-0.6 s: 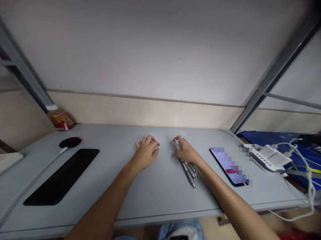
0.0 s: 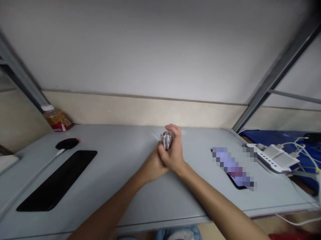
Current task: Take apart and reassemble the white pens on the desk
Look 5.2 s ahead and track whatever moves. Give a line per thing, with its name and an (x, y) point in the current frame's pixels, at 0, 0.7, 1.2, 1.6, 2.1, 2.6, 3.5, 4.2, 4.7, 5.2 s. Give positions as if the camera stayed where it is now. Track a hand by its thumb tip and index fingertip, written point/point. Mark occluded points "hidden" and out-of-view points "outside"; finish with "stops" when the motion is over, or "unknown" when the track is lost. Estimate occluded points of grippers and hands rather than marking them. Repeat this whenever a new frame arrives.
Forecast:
bunch of white pens with gray grips: (167, 141) (166, 146) (165, 146) (165, 145) (165, 147) (166, 148) (167, 150) (166, 163) (164, 164) (164, 164)
left hand: (174, 162)/(176, 148) (171, 156)/(174, 149) (172, 164)/(173, 154) (173, 163)/(172, 150) (173, 160)/(171, 149) (173, 161)/(174, 146) (172, 162)/(173, 148) (168, 155)/(161, 158) (166, 154)/(160, 157) (164, 153)/(160, 150)
right hand: (165, 145)/(167, 127) (155, 151)/(168, 129) (157, 154)/(161, 134) (157, 157)/(159, 136) (155, 160)/(160, 136) (155, 159)/(160, 135) (165, 139)/(165, 139) (165, 142)/(164, 145) (165, 136)/(161, 140) (164, 138)/(162, 137)

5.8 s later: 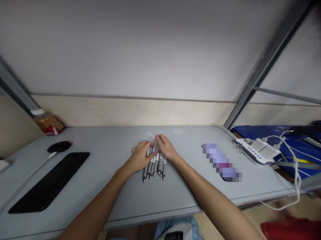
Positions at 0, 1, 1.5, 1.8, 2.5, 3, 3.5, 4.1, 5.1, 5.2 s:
left hand: (155, 152)/(155, 149) (157, 155)/(159, 149) (160, 156)/(159, 149) (156, 154)/(158, 148) (151, 151)/(156, 147) (150, 152)/(155, 144) (146, 151)/(151, 142) (147, 150)/(147, 152) (160, 155)/(154, 150) (159, 156)/(154, 150)
right hand: (157, 138)/(155, 139) (163, 147)/(162, 141) (159, 148)/(161, 141) (161, 146)/(161, 142) (158, 150)/(159, 145) (157, 156)/(157, 146) (157, 155)/(156, 145) (166, 149)/(165, 141) (164, 153)/(164, 145) (164, 153)/(164, 145)

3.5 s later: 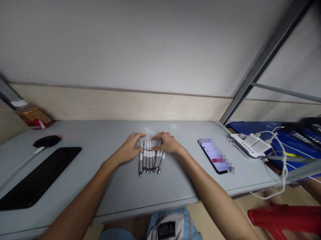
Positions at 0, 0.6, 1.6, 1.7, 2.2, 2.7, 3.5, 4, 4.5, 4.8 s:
left hand: (140, 146)/(146, 137) (141, 145)/(142, 147) (155, 151)/(149, 145) (154, 151)/(149, 145) (154, 151)/(147, 145) (152, 148)/(144, 144) (150, 147)/(143, 143) (154, 150)/(148, 143) (152, 150)/(148, 142) (155, 154)/(153, 142)
right hand: (152, 150)/(152, 140) (162, 144)/(161, 136) (159, 148)/(160, 140) (160, 148)/(160, 140) (158, 152)/(157, 141) (160, 152)/(158, 141) (160, 148)/(156, 137) (158, 151)/(156, 141) (159, 150)/(156, 143) (158, 151)/(155, 143)

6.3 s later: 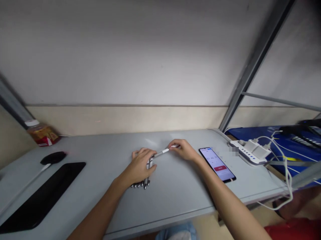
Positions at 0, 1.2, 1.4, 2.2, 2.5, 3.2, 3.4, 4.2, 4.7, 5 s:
white pen with gray grip: (165, 151) (156, 156) (156, 155) (157, 157) (156, 156) (156, 154) (156, 155) (156, 155) (157, 157) (160, 152)
left hand: (154, 165)/(159, 156) (152, 156)/(152, 161) (154, 156)/(154, 159) (156, 157)/(154, 161) (155, 157)/(153, 162) (154, 156)/(154, 157) (153, 156)/(152, 161) (154, 157)/(154, 159) (153, 158)/(152, 163) (152, 156)/(159, 153)
right hand: (170, 148)/(168, 149) (160, 159)/(162, 160) (161, 156)/(161, 158) (163, 158)/(160, 157) (157, 159)/(157, 157) (160, 155)/(158, 155) (160, 156)/(157, 155) (157, 158)/(155, 153) (163, 158)/(158, 157) (168, 153)/(162, 152)

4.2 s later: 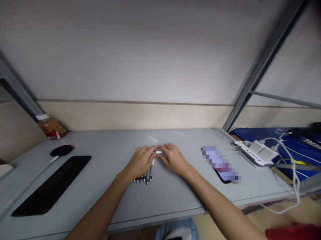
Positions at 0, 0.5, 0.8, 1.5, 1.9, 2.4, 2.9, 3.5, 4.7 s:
white pen with gray grip: (158, 152) (159, 154) (162, 150) (162, 149) (159, 153) (159, 152) (159, 152) (158, 152) (167, 148)
left hand: (156, 154)/(156, 156) (155, 154)/(154, 159) (154, 153)/(161, 150) (155, 152)/(158, 152) (156, 154)/(156, 159) (155, 153)/(157, 154) (158, 154)/(160, 151) (156, 154)/(157, 157) (160, 157)/(163, 156)
right hand: (159, 155)/(158, 150) (165, 155)/(160, 154) (170, 150)/(164, 150) (166, 151)/(163, 149) (161, 154)/(160, 153) (161, 153)/(160, 153) (162, 153)/(161, 153) (160, 154)/(160, 155) (173, 140)/(172, 140)

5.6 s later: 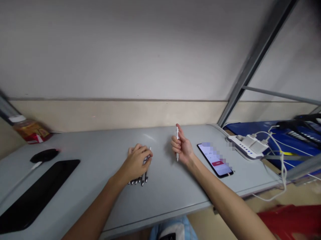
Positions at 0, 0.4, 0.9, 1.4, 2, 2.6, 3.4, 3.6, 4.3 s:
white pen with gray grip: (178, 143) (177, 145) (176, 145) (172, 153) (157, 148) (152, 151) (152, 150) (152, 151) (154, 152)
left hand: (151, 159)/(152, 160) (153, 161)/(154, 159) (155, 164)/(157, 163) (156, 166)/(154, 164) (152, 155)/(157, 154) (149, 152)/(152, 153) (149, 152)/(150, 152) (149, 152)/(149, 154) (151, 154)/(152, 158)
right hand: (178, 133)/(176, 127) (177, 133)/(176, 128) (177, 133)/(175, 128) (164, 146)/(162, 142) (162, 151)/(160, 138) (161, 147)/(161, 159) (160, 151)/(159, 152) (160, 153)/(158, 148) (163, 153)/(158, 153)

